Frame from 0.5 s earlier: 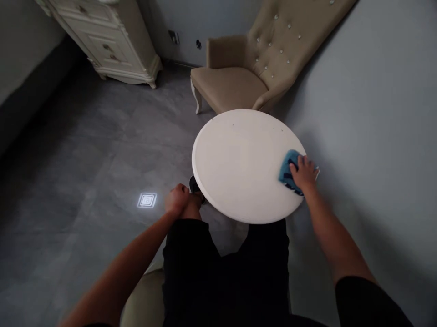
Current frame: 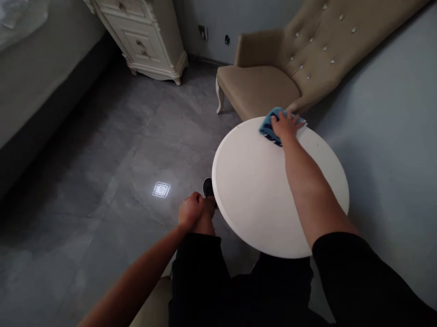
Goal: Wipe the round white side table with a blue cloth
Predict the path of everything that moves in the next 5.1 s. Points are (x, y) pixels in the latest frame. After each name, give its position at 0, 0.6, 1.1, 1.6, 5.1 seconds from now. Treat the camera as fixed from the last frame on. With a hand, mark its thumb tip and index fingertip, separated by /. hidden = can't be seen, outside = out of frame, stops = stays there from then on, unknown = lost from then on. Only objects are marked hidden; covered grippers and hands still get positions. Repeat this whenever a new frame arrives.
blue cloth: (278, 126) (227, 213) (327, 227) (323, 150) (331, 223)
left hand: (200, 197)/(201, 199) (192, 199)/(191, 194) (200, 198)/(197, 192) (199, 196)/(198, 192) (225, 163)/(221, 167)
right hand: (274, 115)/(281, 115) (218, 225)/(210, 205) (327, 220)/(333, 206) (330, 137)/(332, 143) (330, 216)/(333, 202)

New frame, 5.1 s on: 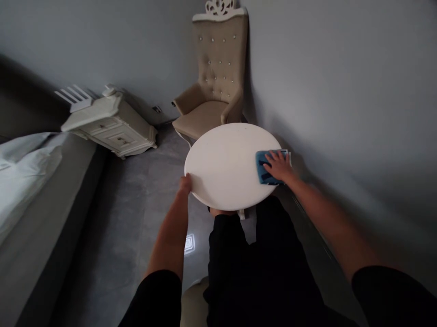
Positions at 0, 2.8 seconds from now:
blue cloth: (271, 167) (202, 166)
left hand: (189, 172)/(191, 176) (173, 184)/(185, 179)
right hand: (264, 163)/(266, 154) (193, 167)/(195, 158)

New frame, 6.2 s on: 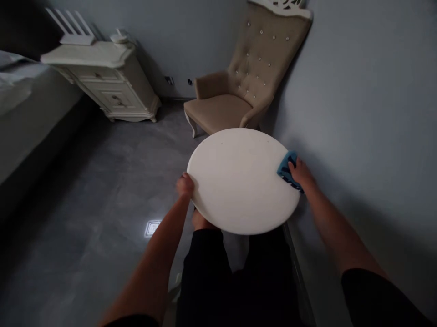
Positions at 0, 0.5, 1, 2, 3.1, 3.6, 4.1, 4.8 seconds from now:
blue cloth: (291, 171) (247, 215) (254, 221) (193, 180) hidden (251, 215) (197, 208) (291, 186)
left hand: (184, 173)/(189, 180) (185, 173)/(190, 179) (199, 218)/(200, 215) (185, 217)/(185, 222) unknown
right hand: (290, 161)/(296, 157) (234, 216)/(238, 200) (243, 224)/(245, 206) (179, 182)/(181, 171) unknown

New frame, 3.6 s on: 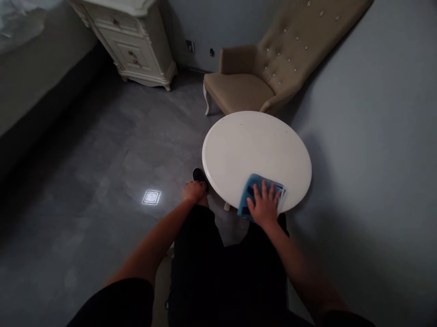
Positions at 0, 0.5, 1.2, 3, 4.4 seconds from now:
blue cloth: (259, 196) (210, 179) (300, 179) hidden (300, 172)
right hand: (250, 198)/(255, 185) (198, 186)/(198, 170) (298, 170)/(307, 164) unknown

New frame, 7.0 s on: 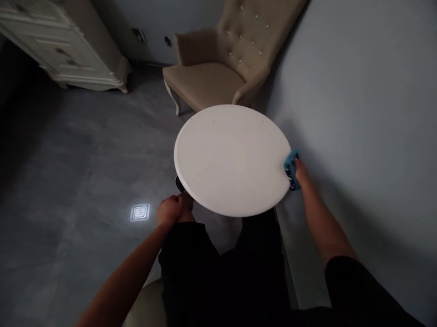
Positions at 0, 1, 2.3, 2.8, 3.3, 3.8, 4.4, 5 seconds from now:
blue cloth: (292, 170) (179, 143) (258, 120) (178, 144) (244, 206) (282, 157) (220, 111) (201, 200)
right hand: (296, 156)/(294, 154) (167, 148)/(168, 140) (255, 112)/(261, 111) (162, 148)/(166, 141) (237, 216)/(231, 197) (282, 151)/(290, 144) (212, 105)/(217, 102) (195, 212)/(184, 194)

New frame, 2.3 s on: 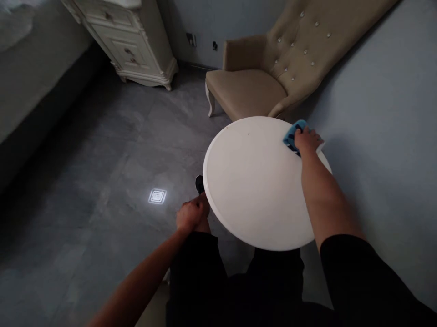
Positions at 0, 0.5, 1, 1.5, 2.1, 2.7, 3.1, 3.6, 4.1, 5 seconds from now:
blue cloth: (299, 138) (211, 152) (272, 240) (322, 186) (259, 123) (226, 220) (317, 222) (306, 144) (209, 153) (325, 198)
right hand: (299, 129)/(305, 128) (196, 155)/(201, 147) (262, 248)/(259, 225) (324, 180)/(334, 173) (253, 116)/(258, 113) (218, 233)/(210, 210) (313, 218)/(319, 205) (307, 135)/(316, 136) (196, 154)/(201, 149) (329, 191)/(337, 182)

